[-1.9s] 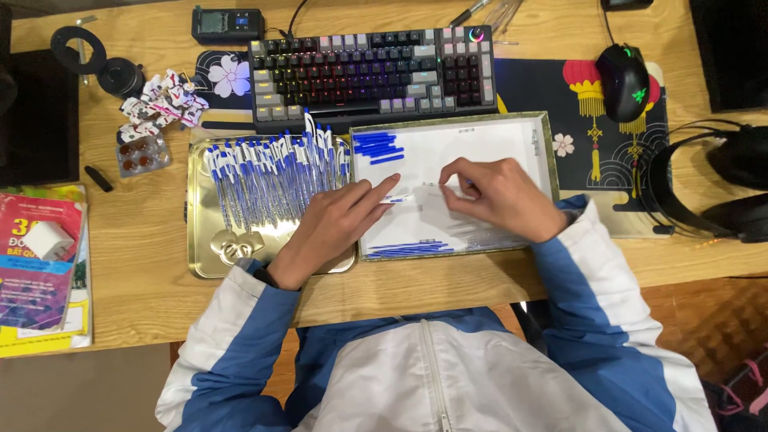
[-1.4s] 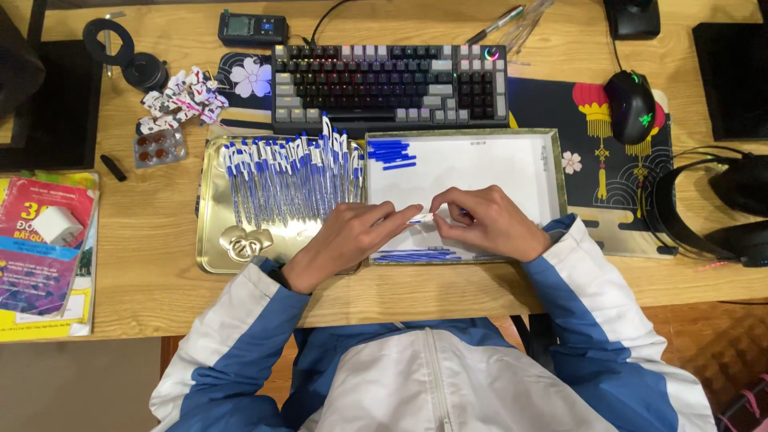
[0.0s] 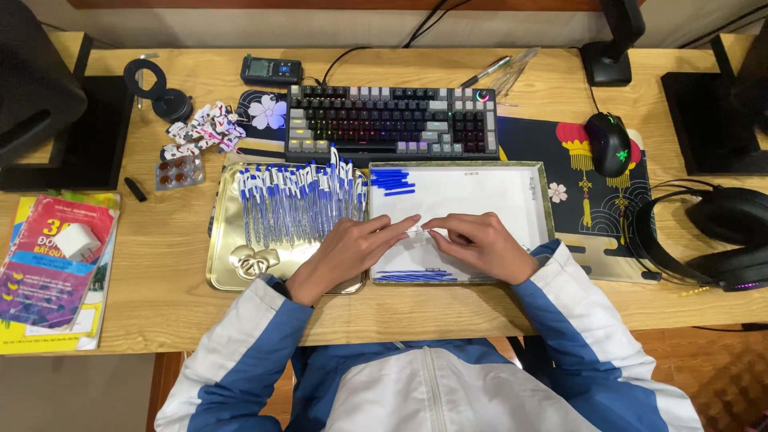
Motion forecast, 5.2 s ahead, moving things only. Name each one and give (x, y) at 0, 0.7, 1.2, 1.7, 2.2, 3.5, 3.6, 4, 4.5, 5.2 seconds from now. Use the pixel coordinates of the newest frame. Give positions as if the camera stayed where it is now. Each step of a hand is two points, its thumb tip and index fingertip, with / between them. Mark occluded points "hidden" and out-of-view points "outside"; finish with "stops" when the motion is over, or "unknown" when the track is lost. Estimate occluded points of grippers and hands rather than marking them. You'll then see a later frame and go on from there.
thin blue ink refill: hidden hidden hidden hidden (447, 243) (445, 222) (439, 224) (424, 223) hidden hidden
right hand: (435, 234)/(424, 228) (435, 228)/(426, 223) (432, 233)/(421, 228) (475, 218)/(435, 207) (460, 212)/(428, 193) (454, 214)/(431, 222) (442, 225)/(419, 220) (433, 229)/(424, 223) (460, 201)/(457, 200) (481, 201)/(483, 188)

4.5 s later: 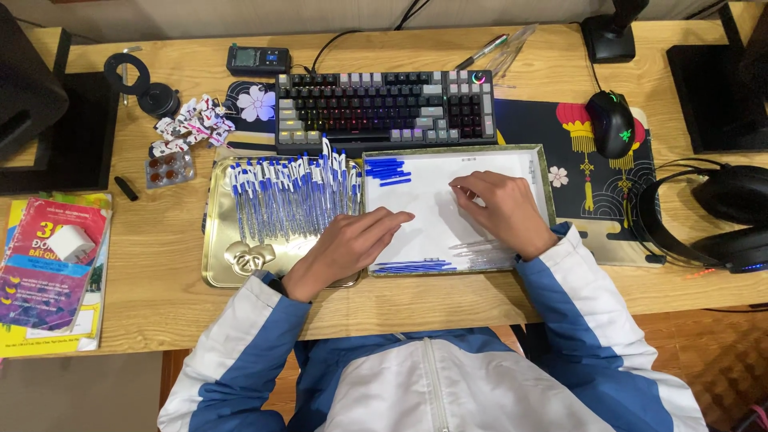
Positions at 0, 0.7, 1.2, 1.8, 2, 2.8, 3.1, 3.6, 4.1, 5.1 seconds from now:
blue pen plunger: (395, 182) (395, 182) (395, 182) (395, 188) (402, 196) (417, 216) stops
left hand: (393, 227)/(414, 217) (392, 229)/(416, 222) (392, 228)/(416, 221) (397, 233)/(418, 226) (394, 229)/(417, 220) (394, 220)/(407, 207) stops
right hand: (456, 189)/(453, 188) (479, 188)/(481, 174) (409, 231)/(393, 194) (413, 231)/(396, 196) (414, 223)/(403, 206) (408, 217)/(404, 214) (409, 215)/(401, 209) (413, 213)/(405, 204) (410, 217)/(400, 209) (409, 220)/(402, 214)

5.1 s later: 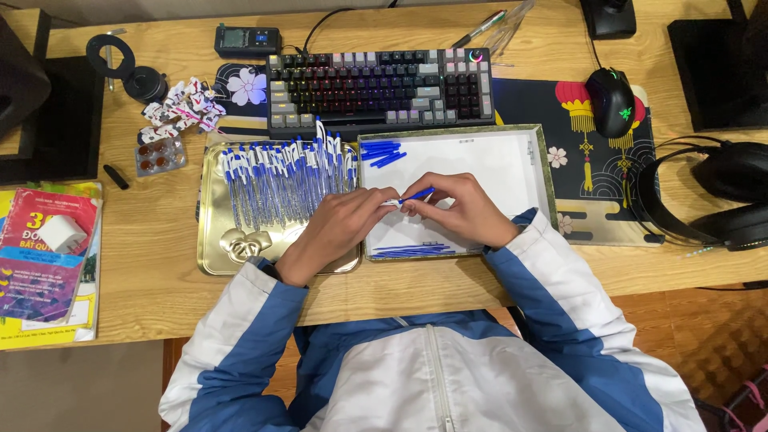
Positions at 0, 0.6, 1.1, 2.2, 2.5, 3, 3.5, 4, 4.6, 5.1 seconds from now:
blue pen plunger: (418, 196) (419, 197) (421, 199) (425, 211) (443, 238) (439, 230) hidden hidden (449, 201) (437, 205)
left hand: (389, 207)/(401, 195) (392, 211)/(403, 197) (390, 211)/(400, 199) (393, 218)/(400, 205) (395, 219)/(402, 202) (395, 214)/(409, 208) (394, 212)/(410, 207) (395, 212)/(406, 210) (397, 213)/(401, 215) (398, 213)/(396, 218)
right hand: (407, 204)/(399, 198) (407, 205)/(400, 200) (409, 204)/(403, 200) (403, 218)/(392, 208) (410, 220)/(395, 206) (422, 230)/(424, 219) (425, 226)/(430, 221) (423, 200)/(418, 192) (419, 197)/(427, 195) (436, 178)/(424, 209)

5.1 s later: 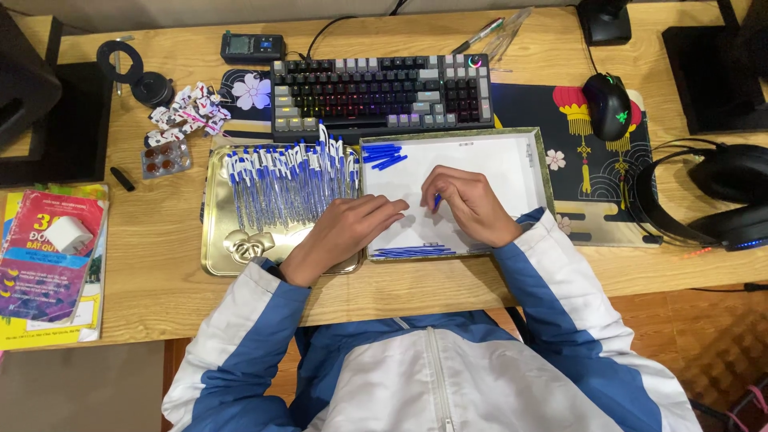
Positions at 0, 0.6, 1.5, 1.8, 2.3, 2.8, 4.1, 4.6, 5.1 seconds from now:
clear pen barrel with white clip: hidden hidden hidden (397, 213) (395, 208) (398, 208) (380, 202) (377, 201) (391, 206)
blue pen plunger: (437, 204) (432, 206) (425, 208) (419, 208) (419, 202) (417, 203) (416, 202) (406, 197) (402, 203)
left hand: (399, 212)/(397, 217) (398, 212)/(398, 216) (394, 212)/(408, 204) (394, 214)/(406, 207) (393, 213)/(409, 199) (393, 213)/(409, 202) (391, 208)/(402, 200) (382, 204)/(401, 194) (394, 213)/(402, 200)
right hand: (435, 177)/(424, 209) (443, 186)/(430, 199) (414, 218)/(413, 208) (413, 219)/(406, 207) (414, 207)/(407, 199) (416, 206)/(407, 200) (416, 208)/(408, 202) (418, 196)/(408, 204) (417, 200)/(405, 207)

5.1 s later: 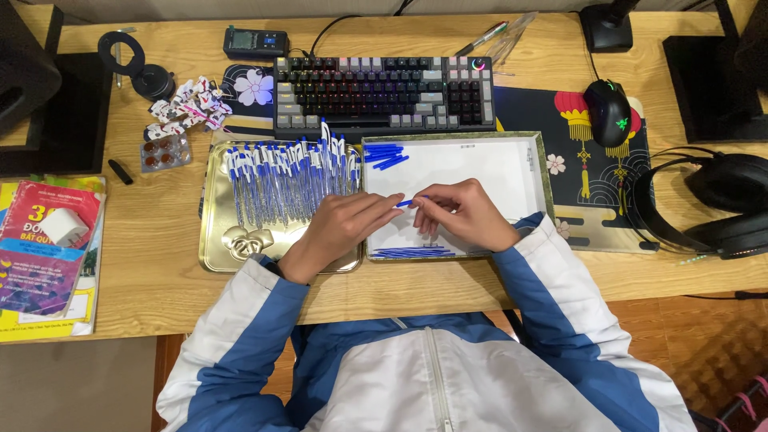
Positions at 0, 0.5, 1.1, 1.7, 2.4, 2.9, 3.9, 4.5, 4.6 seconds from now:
clear pen barrel with white clip: (394, 206) (398, 218) (402, 209) (399, 204) hidden hidden (298, 194) stops
blue pen plunger: (404, 204) (410, 208) (417, 214) (412, 206) hidden hidden hidden hidden hidden
left hand: (396, 213)/(405, 201) (401, 226)/(410, 210) (390, 209)/(402, 198) (394, 207)/(397, 197) (318, 172)/(308, 139) (319, 165)/(311, 143) (410, 264)/(406, 259) (409, 253)/(386, 262) (408, 254)/(387, 261)
right hand: (419, 201)/(407, 208) (407, 220)/(397, 233) (426, 216)/(398, 210) (410, 216)/(394, 203) (427, 248)/(421, 245) (434, 244)/(423, 236) (493, 176)/(490, 156) (496, 170)/(496, 159) (491, 188)/(489, 178)

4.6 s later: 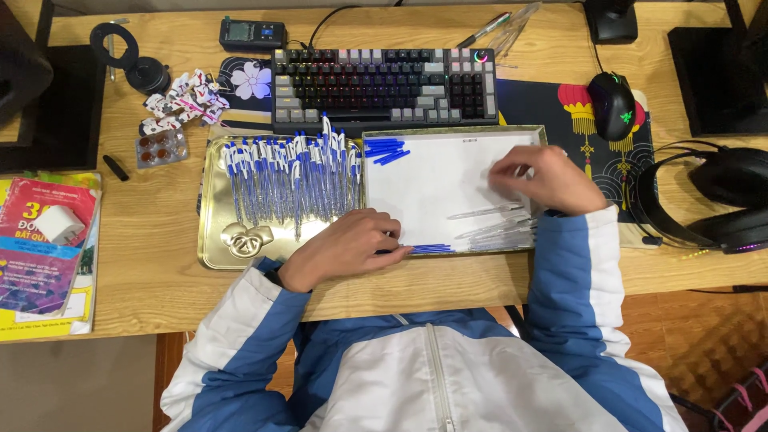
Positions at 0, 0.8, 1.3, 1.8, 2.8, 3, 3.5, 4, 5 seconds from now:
clear pen barrel with white clip: (482, 211) (484, 183) (428, 204) (427, 188) (426, 189) (426, 188) (422, 179) (425, 182) (422, 176)
left hand: (410, 252)/(387, 259) (400, 225)/(405, 216) (397, 208)/(402, 204) (393, 201)/(396, 196) (391, 202)/(395, 198) (392, 200)/(396, 197) (388, 199)/(394, 191) stops
right hand: (493, 184)/(491, 173) (463, 188)/(456, 180) (427, 215)/(419, 202) (456, 188)/(448, 153) (471, 175)/(461, 161) (461, 186)/(446, 160) (462, 168)/(461, 159) (460, 172)/(461, 162) (462, 165)/(463, 159)

